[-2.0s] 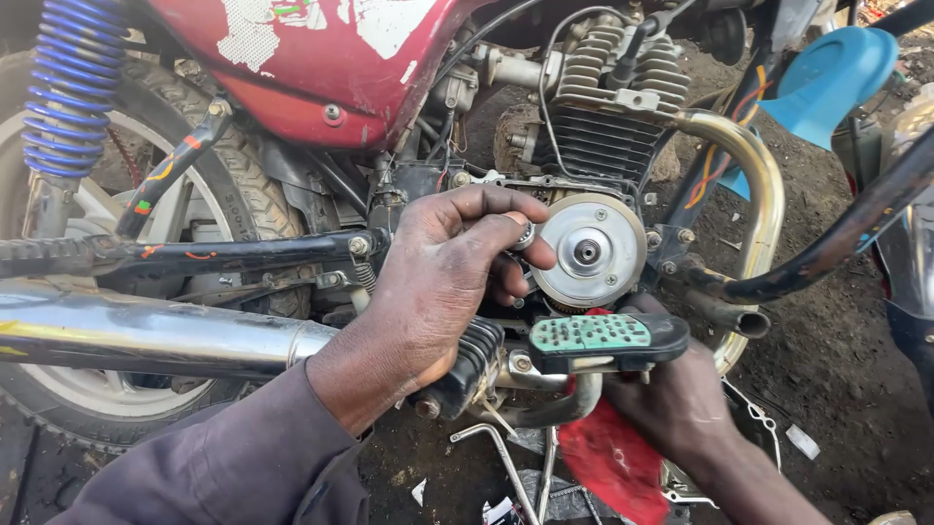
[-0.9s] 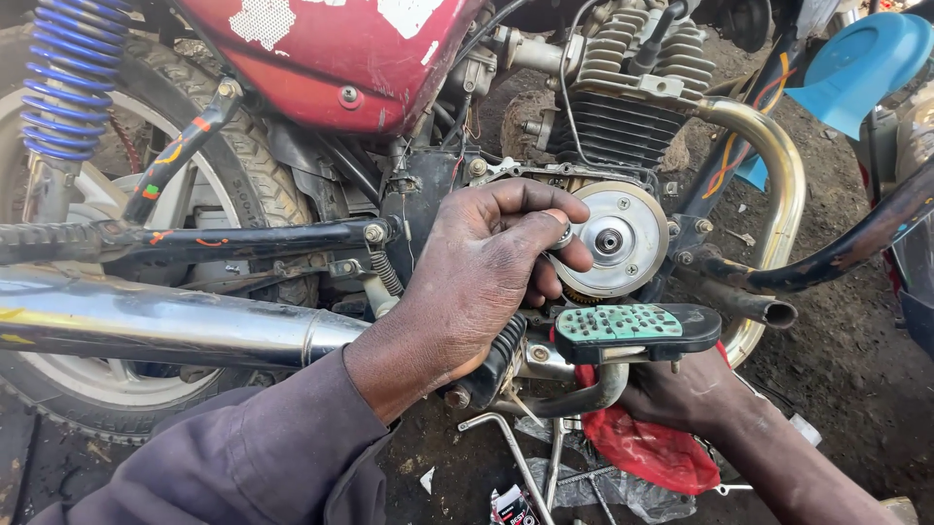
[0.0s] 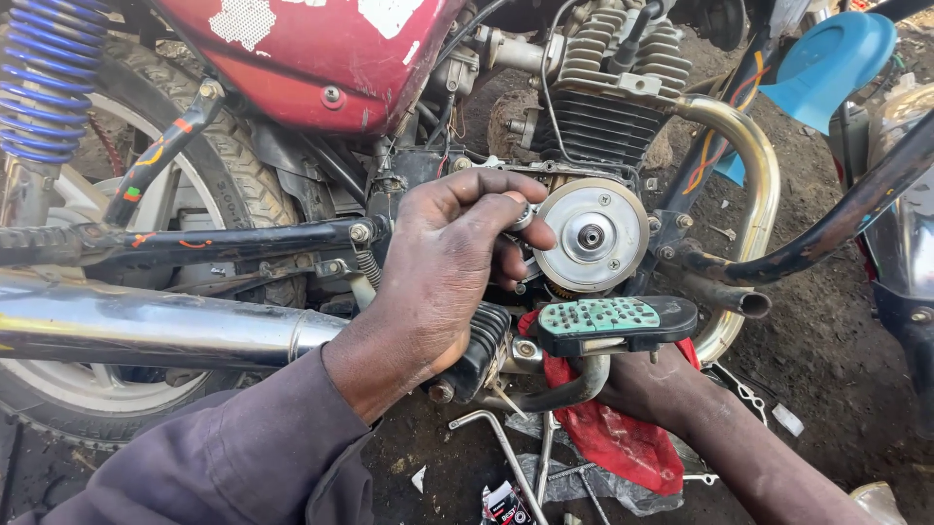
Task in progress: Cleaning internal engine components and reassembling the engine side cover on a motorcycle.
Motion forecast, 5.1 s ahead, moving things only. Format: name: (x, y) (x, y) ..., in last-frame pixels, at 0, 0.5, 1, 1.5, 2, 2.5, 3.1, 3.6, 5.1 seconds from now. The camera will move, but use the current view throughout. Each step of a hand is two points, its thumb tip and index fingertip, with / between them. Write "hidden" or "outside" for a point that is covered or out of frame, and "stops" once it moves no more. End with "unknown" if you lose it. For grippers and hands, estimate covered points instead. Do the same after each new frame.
red cloth rag: (620, 440) (637, 420) (827, 299) (563, 176) (664, 187) (651, 212) (660, 225) (659, 229) (660, 210)
small round metal seal: (521, 217) (434, 177) hidden hidden hidden hidden hidden hidden hidden
left hand: (519, 201)/(542, 199) (436, 159)/(458, 156) (447, 190)/(461, 169) (434, 160)/(458, 153) (434, 166)/(458, 158) (452, 178)/(479, 170) (469, 193)/(496, 188) (459, 190)/(486, 187) (456, 190)/(483, 187)
right hand: (562, 349)/(585, 356) (613, 327)/(591, 326) (821, 199)/(762, 166) (510, 168)/(482, 177) (612, 138)/(586, 139) (597, 171)/(582, 181) (571, 179)/(573, 165) (556, 177)/(557, 173) (571, 138)/(566, 135)

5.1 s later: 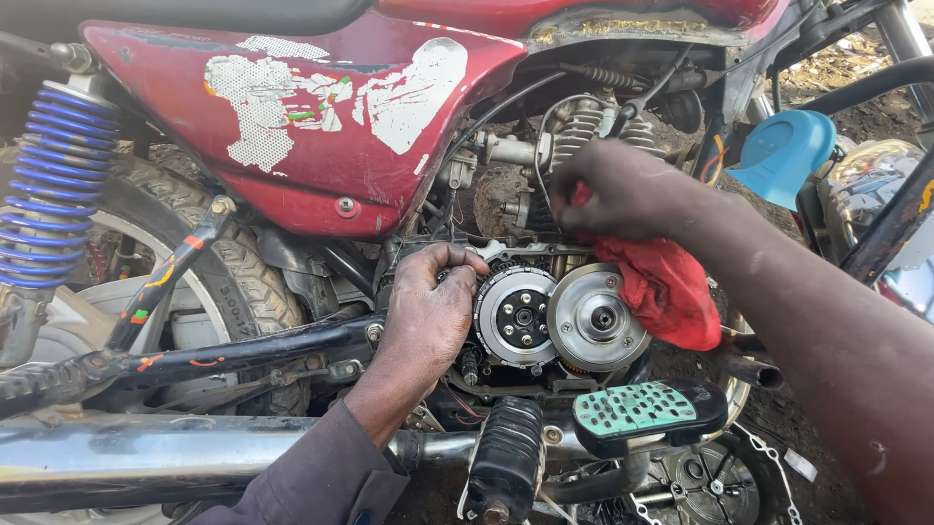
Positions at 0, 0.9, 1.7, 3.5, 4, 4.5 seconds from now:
red cloth rag: (657, 280) (536, 237) (462, 257) (510, 462) (363, 410) (373, 390)
left hand: (466, 281)/(491, 274) (427, 268)/(450, 260) (436, 289)/(461, 287) (441, 302)/(485, 303) (425, 297)/(482, 302) (424, 279)/(464, 280)
right hand: (565, 221)/(559, 216) (544, 249)/(509, 233) (475, 292)/(486, 282) (458, 484)/(449, 475) (391, 415)/(393, 373) (390, 394)/(395, 378)

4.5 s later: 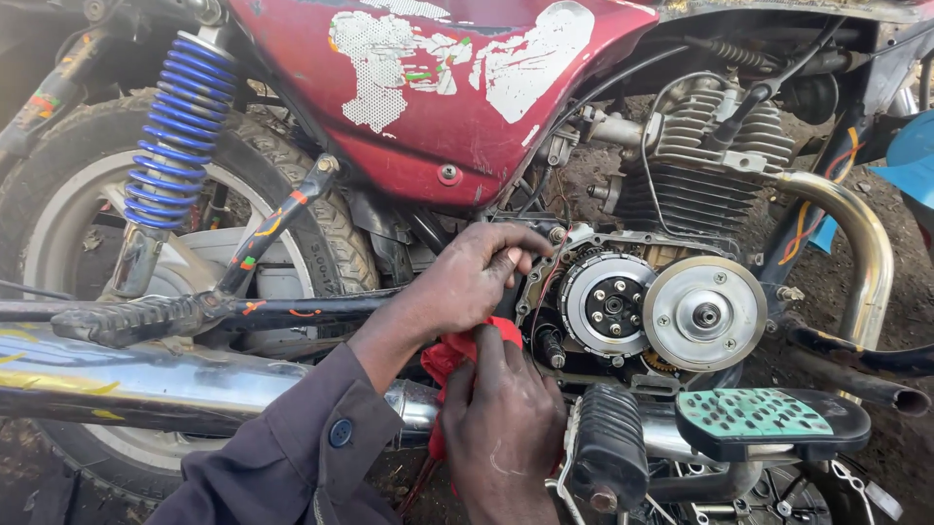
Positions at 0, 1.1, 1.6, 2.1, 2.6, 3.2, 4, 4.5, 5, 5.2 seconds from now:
red cloth rag: (455, 362) (533, 269) (485, 336) (464, 375) (448, 381) (436, 437) (563, 494) outside (659, 401) (658, 452)
left hand: (514, 257)/(556, 262) (490, 253)/(513, 258) (494, 255)/(518, 263) (498, 259)/(519, 267) (492, 261)/(517, 267) (504, 269)/(522, 283) (498, 319)/(514, 310) (500, 331)/(498, 357) (523, 363)/(535, 390) (527, 366)/(541, 396)
right hand: (472, 368)/(478, 352) (469, 334)/(510, 262) (485, 371)/(500, 333) (478, 411)/(498, 357) (467, 386)/(500, 312) (477, 443)/(439, 423) (458, 501)/(455, 492) (793, 470)/(796, 459) (677, 421)/(680, 385) (671, 464)/(626, 395)

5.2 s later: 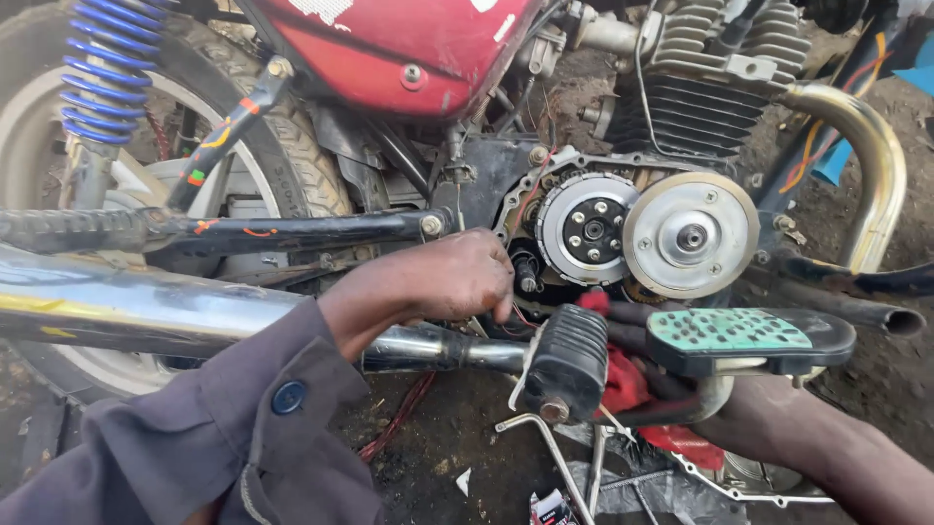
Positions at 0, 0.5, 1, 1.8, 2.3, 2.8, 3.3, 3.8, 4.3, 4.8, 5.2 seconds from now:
red cloth rag: (628, 382) (614, 389) (527, 326) (547, 345) (538, 334) (655, 412) (734, 423) (733, 421) (743, 434) (637, 374) (617, 381)
left hand: (496, 295)/(509, 326) (475, 290)/(488, 321) (481, 280)/(505, 300) (479, 315)/(499, 317) (478, 306)/(492, 317) (470, 306)/(502, 317) (485, 306)/(479, 295) (538, 251)/(556, 275) (594, 271)/(622, 289) (596, 284)/(631, 305) (598, 292)/(624, 308)
right hand: (640, 393)/(599, 327) (555, 326)/(529, 323) (571, 349)/(568, 332) (579, 329)/(578, 322) (580, 340)/(579, 331) (595, 359)/(594, 345) (794, 394)/(778, 390) (766, 393)/(757, 372) (771, 361)/(751, 335) (658, 387)/(626, 340) (608, 364)/(575, 324)

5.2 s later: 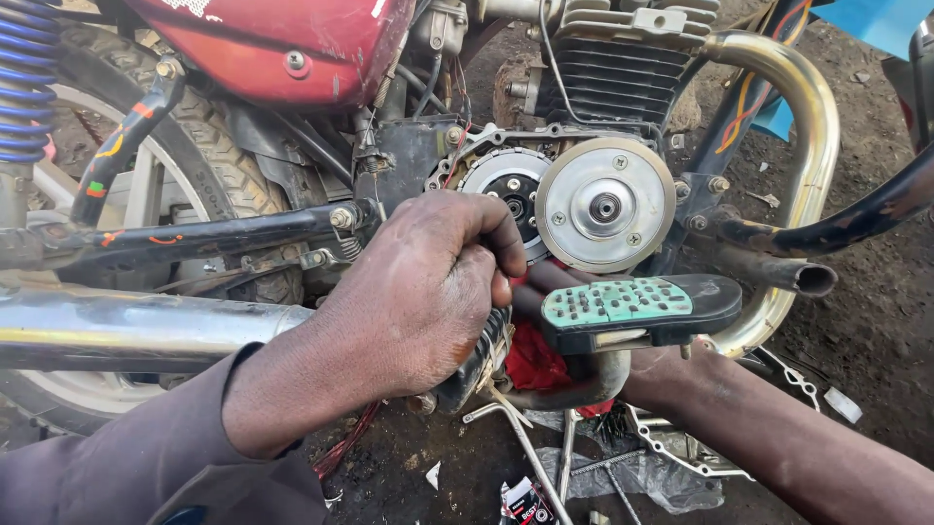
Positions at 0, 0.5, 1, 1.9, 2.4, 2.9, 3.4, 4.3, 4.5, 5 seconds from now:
red cloth rag: (537, 362) (536, 359) (525, 369) (567, 365) (795, 499) (718, 379) (623, 371) (631, 370) (659, 373) (749, 363)
silver engine side cover: (708, 440) (708, 440) (708, 440) (708, 440) (708, 440) (708, 440) (738, 409) (745, 411) (754, 414) (719, 413)
left hand: (473, 271)/(507, 285) (470, 272)/(503, 286) (467, 272)/(500, 287) (467, 271)/(484, 300) (437, 247)/(474, 288) unknown
right hand: (524, 345)/(494, 306) (509, 398)/(510, 311) (507, 321)/(492, 295) (549, 331)/(572, 323) (746, 458)/(769, 443) (715, 327)/(722, 325) (629, 378)/(637, 362) (632, 387)/(636, 374) (657, 375)/(657, 354) (763, 363)/(774, 347)

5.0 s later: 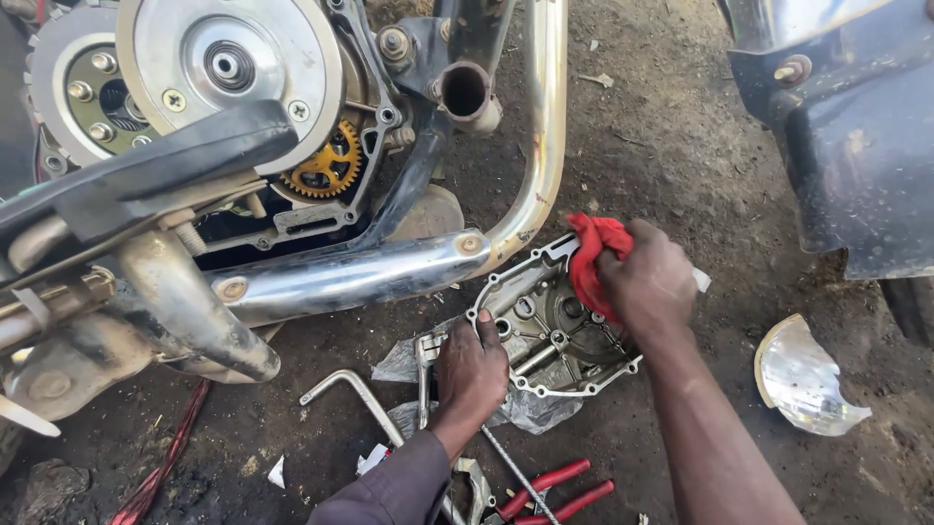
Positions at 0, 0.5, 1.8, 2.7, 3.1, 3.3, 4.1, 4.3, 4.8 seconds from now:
red cloth rag: (595, 260) (635, 262) (609, 383) (484, 364) (487, 383) (487, 413) (552, 354) stops
silver engine side cover: (562, 321) (566, 322) (571, 316) (585, 324) (584, 320) (582, 320) (585, 316) stops
left hand: (484, 314)/(485, 340) (485, 325)/(487, 348) (491, 317)/(464, 322) (464, 308)/(495, 326) (472, 320)/(484, 318) (470, 321)/(479, 317) (490, 384)/(499, 380) (488, 377)/(497, 381) (483, 362)/(487, 364)
right hand: (606, 255)/(618, 237) (681, 255)/(685, 231) (601, 386)/(629, 378) (501, 393)/(490, 355) (510, 403)/(491, 380) (505, 435)/(488, 400) (540, 341)/(562, 328) (543, 335)/(562, 327) (542, 328)/(558, 308)

